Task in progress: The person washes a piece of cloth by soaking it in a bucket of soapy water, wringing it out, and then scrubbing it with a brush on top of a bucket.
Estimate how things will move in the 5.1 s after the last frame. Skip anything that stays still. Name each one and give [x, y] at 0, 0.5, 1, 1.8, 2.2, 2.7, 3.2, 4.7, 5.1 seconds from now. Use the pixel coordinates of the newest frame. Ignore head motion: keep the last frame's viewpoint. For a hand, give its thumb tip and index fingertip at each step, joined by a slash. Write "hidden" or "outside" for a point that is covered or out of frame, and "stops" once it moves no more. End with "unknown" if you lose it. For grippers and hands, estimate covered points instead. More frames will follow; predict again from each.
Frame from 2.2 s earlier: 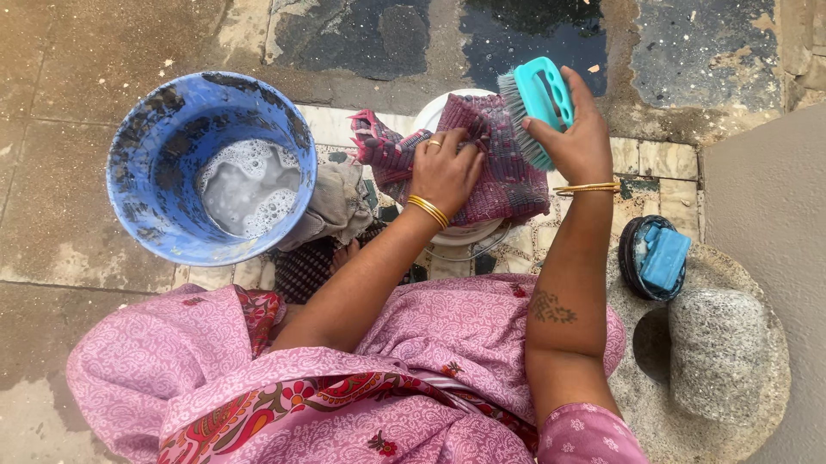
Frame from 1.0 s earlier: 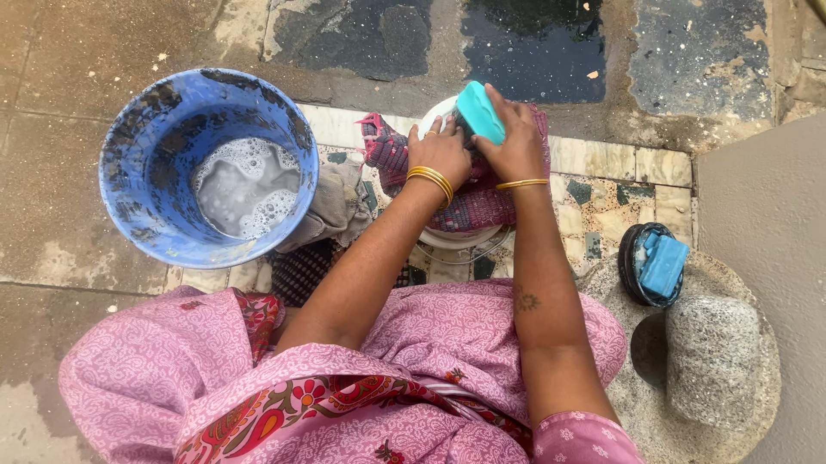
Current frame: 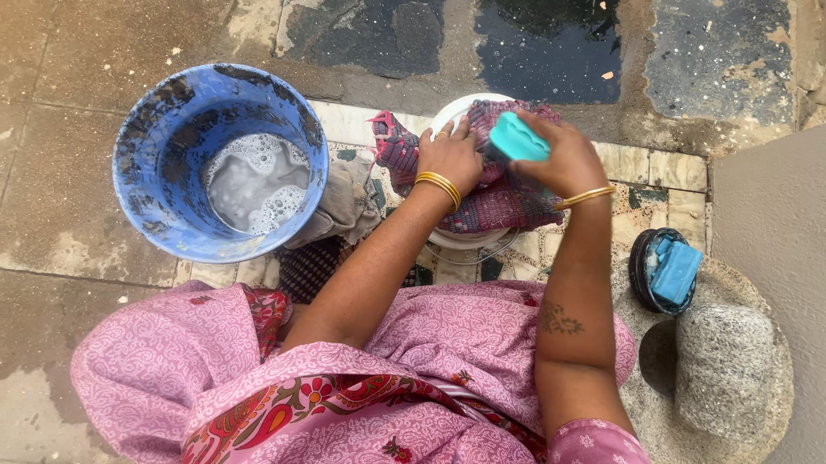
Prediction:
turquoise scrub brush: [519, 142] [491, 121] [519, 139] [531, 146] [528, 146] [501, 129] [496, 123] [546, 121] [464, 134]
pink and purple woven cloth: [480, 171] [479, 174] [480, 170] [483, 168] [484, 169] [477, 177] [476, 176] [466, 157] [475, 166]
left hand: [474, 154]/[471, 130] [476, 154]/[468, 128] [474, 153]/[467, 128] [475, 153]/[468, 131] [475, 154]/[469, 132] [478, 154]/[469, 130] [475, 153]/[466, 128] [360, 98]/[372, 127] [435, 116]/[424, 97]
right hand: [512, 169]/[519, 109] [491, 154]/[507, 97] [505, 163]/[520, 104] [513, 168]/[530, 108] [511, 165]/[526, 108] [501, 158]/[517, 103] [489, 151]/[508, 96] [530, 133]/[572, 84] [462, 165]/[495, 107]

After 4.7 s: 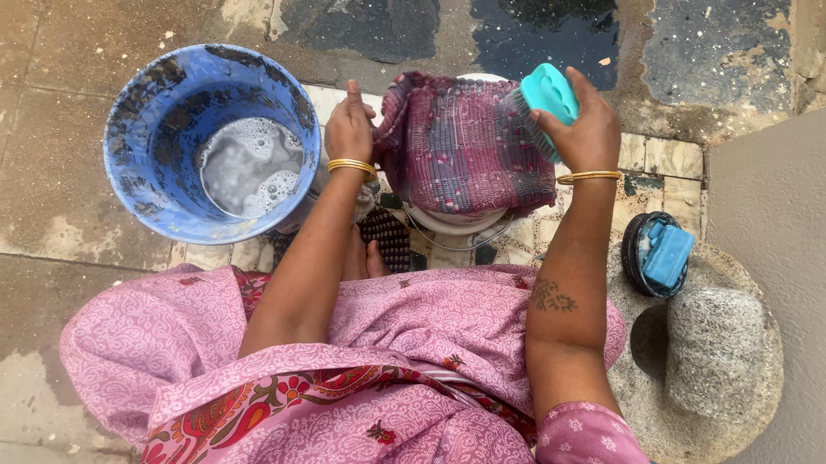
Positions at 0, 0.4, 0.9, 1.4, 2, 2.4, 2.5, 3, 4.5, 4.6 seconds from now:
turquoise scrub brush: [545, 106] [462, 120] [460, 116] [451, 117] [487, 94] [450, 106] [491, 96] [493, 100] [504, 93] [542, 92]
pink and purple woven cloth: [465, 144] [474, 153] [478, 156] [475, 156] stops
left hand: [357, 84]/[370, 114] [434, 102]/[423, 84] [435, 121]/[414, 93] stops
right hand: [529, 118]/[571, 68] [461, 152]/[494, 93] [465, 146]/[490, 90] [456, 146]/[477, 87] [478, 124]/[504, 76] [447, 131]/[477, 93] [480, 127]/[511, 91] [480, 131]/[512, 96] [489, 124]/[523, 89] [511, 117]/[551, 85]

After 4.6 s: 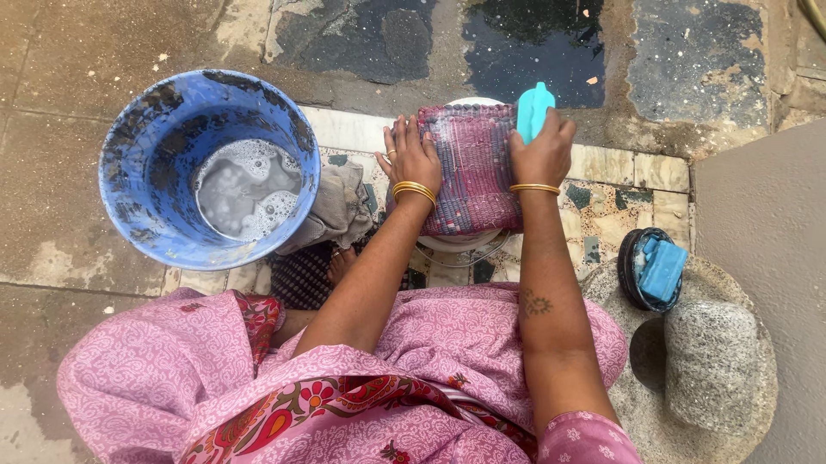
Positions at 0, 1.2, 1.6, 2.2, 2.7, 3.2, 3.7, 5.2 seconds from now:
turquoise scrub brush: [534, 113] [461, 124] [485, 119] [485, 125] [484, 123] [488, 123] [494, 121] [483, 138]
left hand: [425, 137]/[410, 118] [424, 137]/[411, 119] [426, 136]/[412, 118] [423, 136]/[412, 119] [423, 135]/[412, 119] [425, 137]/[414, 119] [424, 135]/[414, 118] [434, 140]/[428, 115]
right hand: [504, 137]/[543, 107] [458, 152]/[483, 114] [471, 148]/[497, 112] [476, 156]/[504, 119] [476, 151]/[505, 117] [475, 152]/[505, 119] [480, 150]/[508, 116] [473, 167]/[501, 139]

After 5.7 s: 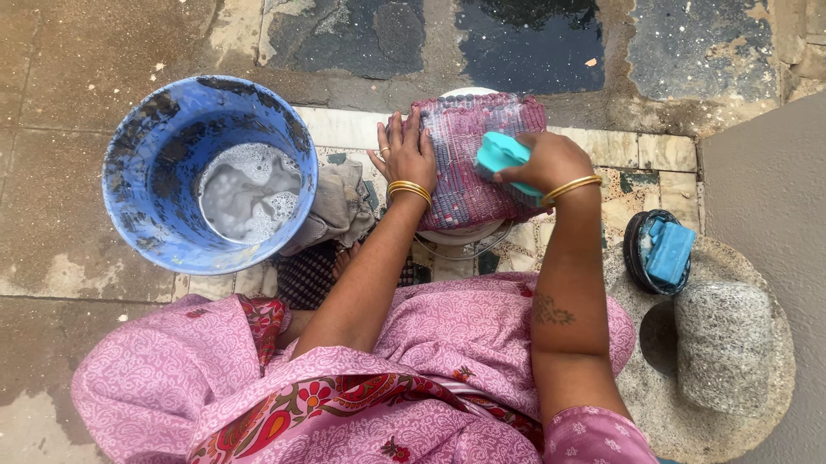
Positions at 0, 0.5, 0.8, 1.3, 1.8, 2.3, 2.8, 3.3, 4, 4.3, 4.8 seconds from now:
turquoise scrub brush: [506, 161] [519, 164] [544, 129] [612, 133] [555, 189] [631, 159] [796, 25] [615, 118] [596, 170] [596, 130] [531, 135]
pink and purple woven cloth: [469, 161] [468, 160] [469, 160] [467, 160] [471, 147] [478, 148] [522, 83] [462, 144] [461, 160] [462, 155] [450, 165]
left hand: [426, 134]/[418, 110] [426, 134]/[417, 110] [425, 133]/[410, 110] [427, 132]/[394, 114] [398, 191]/[399, 207] [379, 153]/[379, 142] outside [396, 197]/[401, 188] [480, 166]/[463, 130] [492, 192]/[479, 152] [445, 136]/[399, 108]
right hand: [492, 176]/[515, 137] [508, 175]/[530, 141] [544, 139]/[570, 108] [607, 140]/[605, 134] [559, 175]/[549, 195] [633, 150]/[630, 153] [801, 23]/[783, 5] [605, 127]/[615, 123] [589, 175]/[598, 168] [569, 156]/[618, 135] [521, 168]/[556, 127]

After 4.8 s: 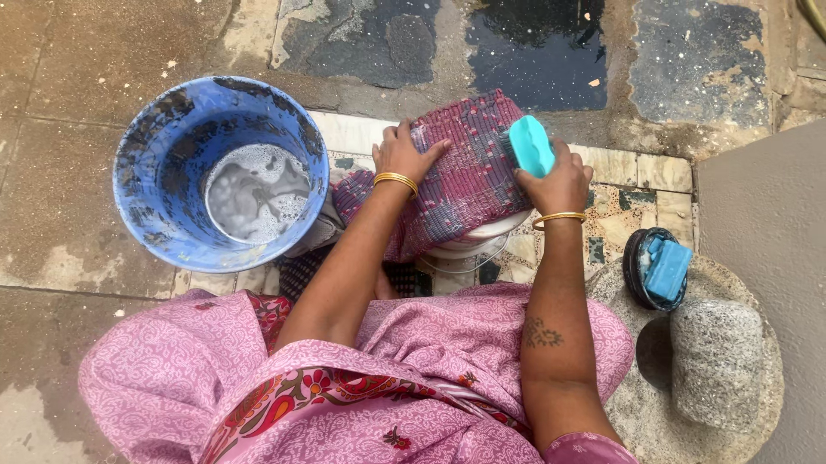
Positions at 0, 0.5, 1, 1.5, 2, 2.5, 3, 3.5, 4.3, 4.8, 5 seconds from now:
turquoise scrub brush: [530, 147] [525, 147] [450, 136] [459, 120] [452, 134] [515, 111] [495, 122] [434, 147] [478, 123] [427, 145] [470, 116]
pink and purple woven cloth: [450, 171] [449, 179] [457, 185] [455, 193] [454, 186] stops
left hand: [447, 143]/[404, 114] [438, 161]/[398, 152] [441, 158]/[403, 134] [431, 162]/[407, 136] [430, 159]/[408, 135] [428, 156]/[408, 134] [422, 155]/[401, 131] [420, 155]/[404, 135] [414, 157]/[394, 129] stops
right hand: [519, 178]/[555, 140] [517, 178]/[554, 140] [461, 159]/[475, 108] [457, 152]/[472, 101] [456, 164]/[470, 116] [489, 138]/[517, 106] [483, 152]/[505, 117] [447, 175]/[458, 137] [461, 159]/[478, 122] [439, 167]/[453, 129] [455, 153]/[472, 118]

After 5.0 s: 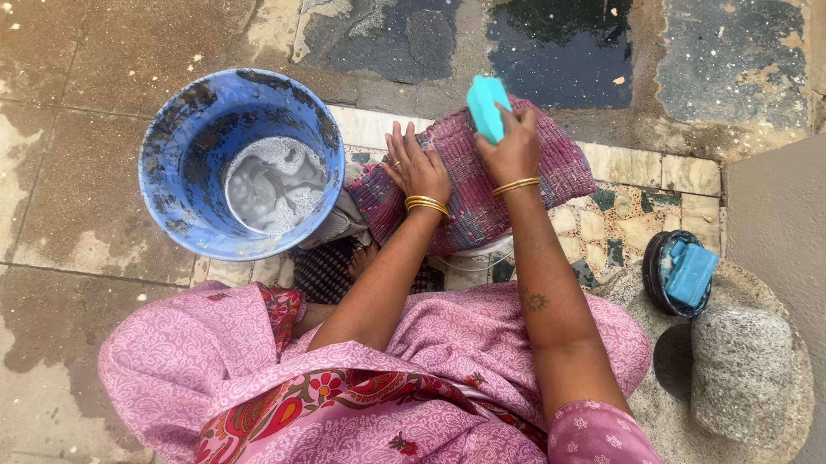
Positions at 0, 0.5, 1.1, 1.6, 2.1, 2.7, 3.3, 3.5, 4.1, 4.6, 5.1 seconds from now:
turquoise scrub brush: [488, 108] [466, 137] [473, 128] [469, 94] [473, 116] [467, 137] [538, 106] [487, 123] [451, 139] [468, 129] [483, 124]
left hand: [431, 149]/[408, 123] [431, 149]/[412, 122] [432, 149]/[418, 124] [434, 150]/[402, 125] [437, 151]/[408, 123] [433, 147]/[413, 123] [431, 146]/[418, 127] [432, 145]/[421, 128] stops
right hand: [472, 146]/[491, 110] [474, 165]/[491, 126] [476, 153]/[498, 122] [454, 129]/[473, 97] [479, 142]/[503, 104] [472, 162]/[493, 126] [510, 139]/[539, 100] [474, 156]/[502, 122] [456, 164]/[478, 131] [464, 155]/[491, 127] [471, 156]/[498, 126]

